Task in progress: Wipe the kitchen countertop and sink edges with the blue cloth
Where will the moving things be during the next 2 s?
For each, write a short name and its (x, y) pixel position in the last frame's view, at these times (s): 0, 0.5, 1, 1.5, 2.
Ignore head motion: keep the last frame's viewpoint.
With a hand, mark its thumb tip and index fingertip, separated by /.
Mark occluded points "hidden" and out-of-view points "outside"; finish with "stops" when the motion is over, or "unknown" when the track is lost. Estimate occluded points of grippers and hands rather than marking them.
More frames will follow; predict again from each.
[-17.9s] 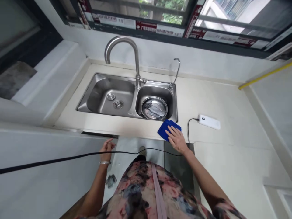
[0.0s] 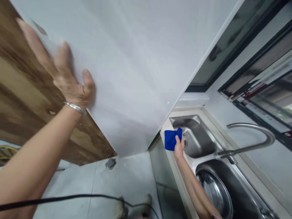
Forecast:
blue cloth: (173, 139) (176, 60) (161, 76) hidden hidden
right hand: (177, 135)/(180, 131) (163, 75)/(184, 50) (153, 89)/(147, 75) unknown

